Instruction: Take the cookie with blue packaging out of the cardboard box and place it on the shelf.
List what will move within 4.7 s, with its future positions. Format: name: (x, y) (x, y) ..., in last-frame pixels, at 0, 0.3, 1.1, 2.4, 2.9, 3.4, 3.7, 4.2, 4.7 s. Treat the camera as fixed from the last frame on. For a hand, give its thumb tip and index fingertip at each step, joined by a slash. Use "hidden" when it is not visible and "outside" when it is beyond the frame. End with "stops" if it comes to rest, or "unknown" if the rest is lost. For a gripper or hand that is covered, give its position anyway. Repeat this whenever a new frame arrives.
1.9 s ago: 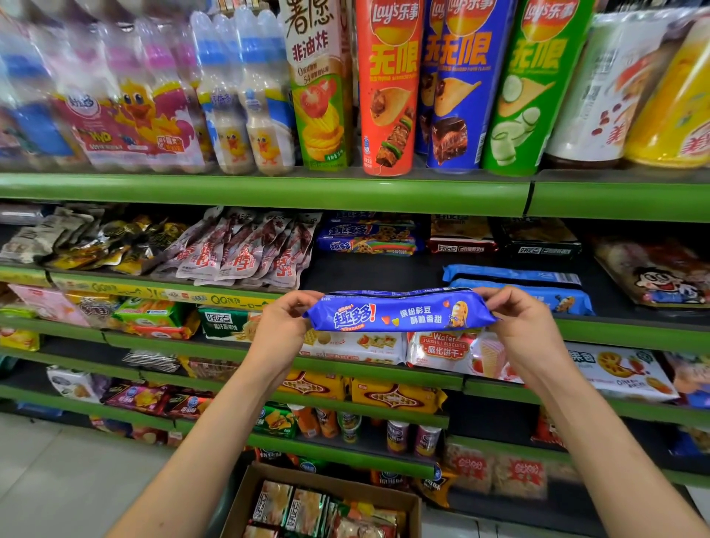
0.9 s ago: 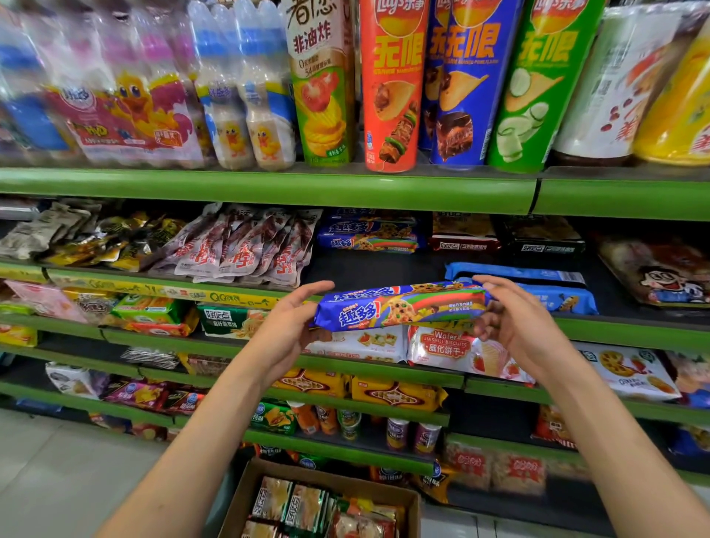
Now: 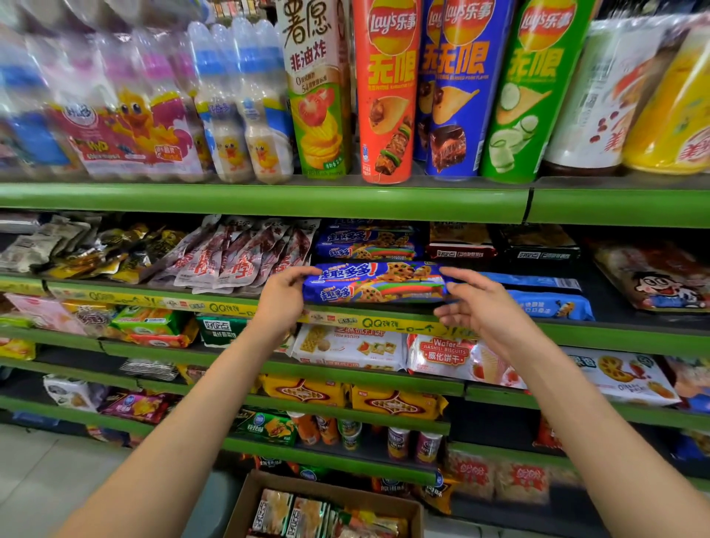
dark blue cookie pack: (375, 284) (374, 286) (369, 264) stops
light blue cookie pack: (526, 297) (526, 297) (526, 297) (534, 284) (521, 278) (523, 282) (521, 281) (517, 281) (515, 279)
left hand: (298, 285)/(320, 276) (318, 283)/(327, 269) (356, 273)/(374, 259) (454, 300)/(464, 263) (438, 294)/(436, 272) (446, 300)/(443, 274) (445, 298)/(446, 274) (442, 281)/(436, 273) (438, 284)/(437, 275)
right hand: (445, 287)/(437, 269) (415, 288)/(425, 277) (456, 292)/(449, 282) (560, 297)/(561, 273) (551, 287)/(554, 274) (559, 307)/(558, 274) (562, 306)/(560, 274) (563, 289)/(559, 280) (561, 288)/(557, 279)

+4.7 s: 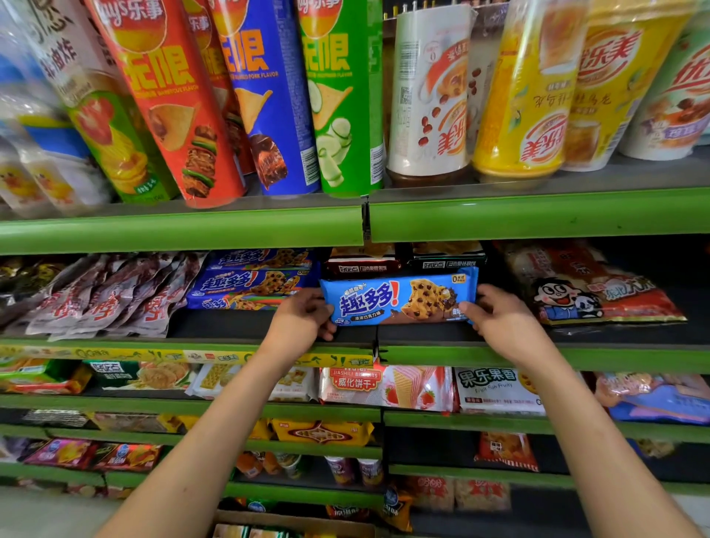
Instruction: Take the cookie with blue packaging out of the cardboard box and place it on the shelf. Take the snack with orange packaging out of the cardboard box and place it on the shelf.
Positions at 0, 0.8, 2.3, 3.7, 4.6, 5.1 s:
light blue cookie pack: (399, 298) (403, 311) (249, 319) (236, 318) stops
left hand: (327, 307)/(327, 296) (329, 290)/(338, 294) (213, 329)/(219, 309) (192, 412)/(204, 393) outside outside
right hand: (460, 302)/(460, 290) (475, 286)/(459, 291) (277, 327)/(282, 306) (240, 406)/(231, 392) outside outside

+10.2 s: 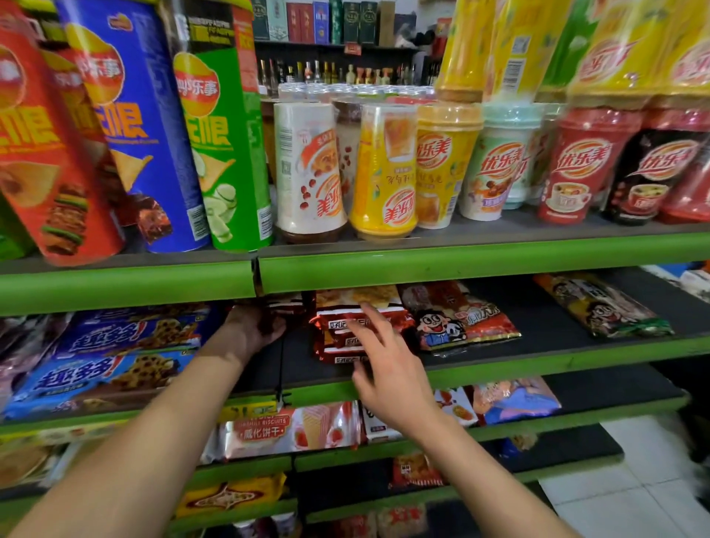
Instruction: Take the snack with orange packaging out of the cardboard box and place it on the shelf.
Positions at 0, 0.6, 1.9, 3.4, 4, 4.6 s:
orange cracker pack: (280, 304) (254, 334) (267, 365) stops
left hand: (262, 306)/(272, 300) (241, 345)/(229, 359) (210, 384)/(242, 380) (209, 389)/(239, 381) (200, 374)/(232, 380) (199, 371)/(232, 380)
right hand: (353, 363)/(348, 317) (345, 365)/(340, 344) (317, 364)/(310, 379) (316, 369)/(313, 387) (321, 366)/(308, 381) (320, 361)/(314, 370)

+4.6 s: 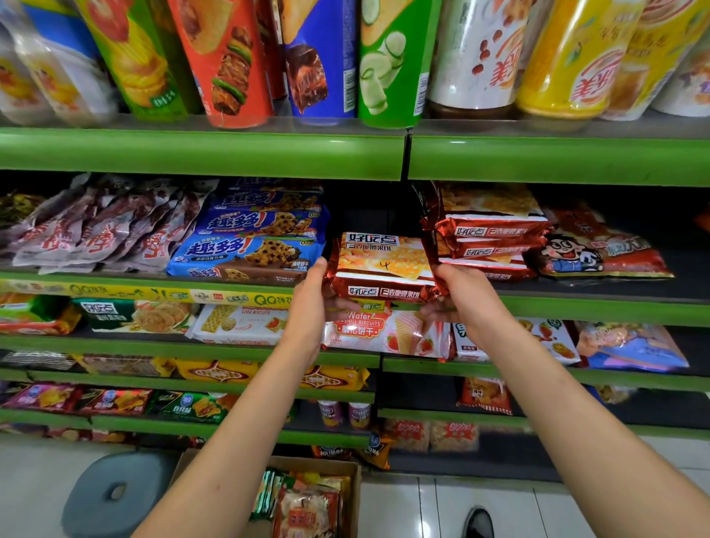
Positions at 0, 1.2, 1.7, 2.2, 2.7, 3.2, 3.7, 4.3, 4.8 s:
orange cracker pack: (488, 209) (488, 209) (488, 209) (488, 209) (488, 209) (488, 209) (488, 209) (474, 212) (383, 259)
orange cracker pack: (383, 267) (353, 286) (363, 284) (379, 271) (380, 256) (375, 213) (375, 206) (370, 199) (370, 199)
left hand: (321, 260)/(348, 273) (306, 303)/(318, 280) (308, 300)/(313, 290) (311, 263)/(332, 255) (351, 264)/(365, 255) (364, 224)/(387, 203) (383, 199)/(382, 185) (441, 213)/(441, 213) (363, 281)/(344, 251)
right hand: (432, 270)/(425, 278) (410, 289)/(407, 292) (421, 287)/(414, 289) (435, 275)/(428, 260) (417, 279)/(420, 253) (432, 293)/(426, 283) (430, 294)/(424, 285) (432, 293)/(425, 286) (424, 313)/(423, 289)

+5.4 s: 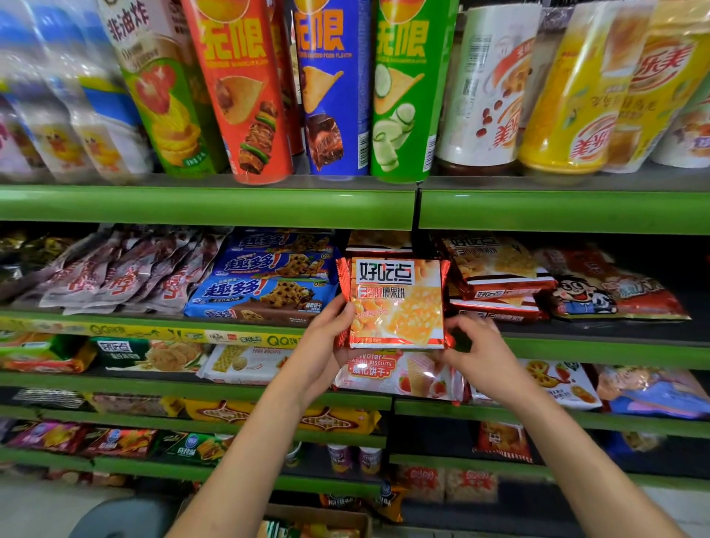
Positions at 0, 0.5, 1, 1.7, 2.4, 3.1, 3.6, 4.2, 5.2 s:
orange cracker pack: (395, 302) (396, 303) (397, 303) (398, 302) (400, 302) (385, 241) (400, 240) (383, 241) (383, 241)
pair of orange cracker packs: (494, 277) (494, 277) (494, 277) (494, 277) (494, 277) (494, 277) (494, 277) (522, 281) (453, 277)
left hand: (361, 309)/(356, 298) (362, 311)/(355, 297) (363, 309)/(358, 296) (361, 307)/(360, 297) (359, 304)/(362, 299) (360, 217)/(356, 213) (376, 243)/(376, 232) (485, 242)/(452, 265) (417, 290)/(416, 279)
right hand: (435, 349)/(437, 324) (437, 348)/(438, 323) (438, 348)/(437, 322) (440, 347)/(439, 320) (441, 348)/(438, 323) (436, 344)/(431, 327) (435, 344)/(431, 327) (435, 343)/(432, 327) (477, 305)/(490, 292)

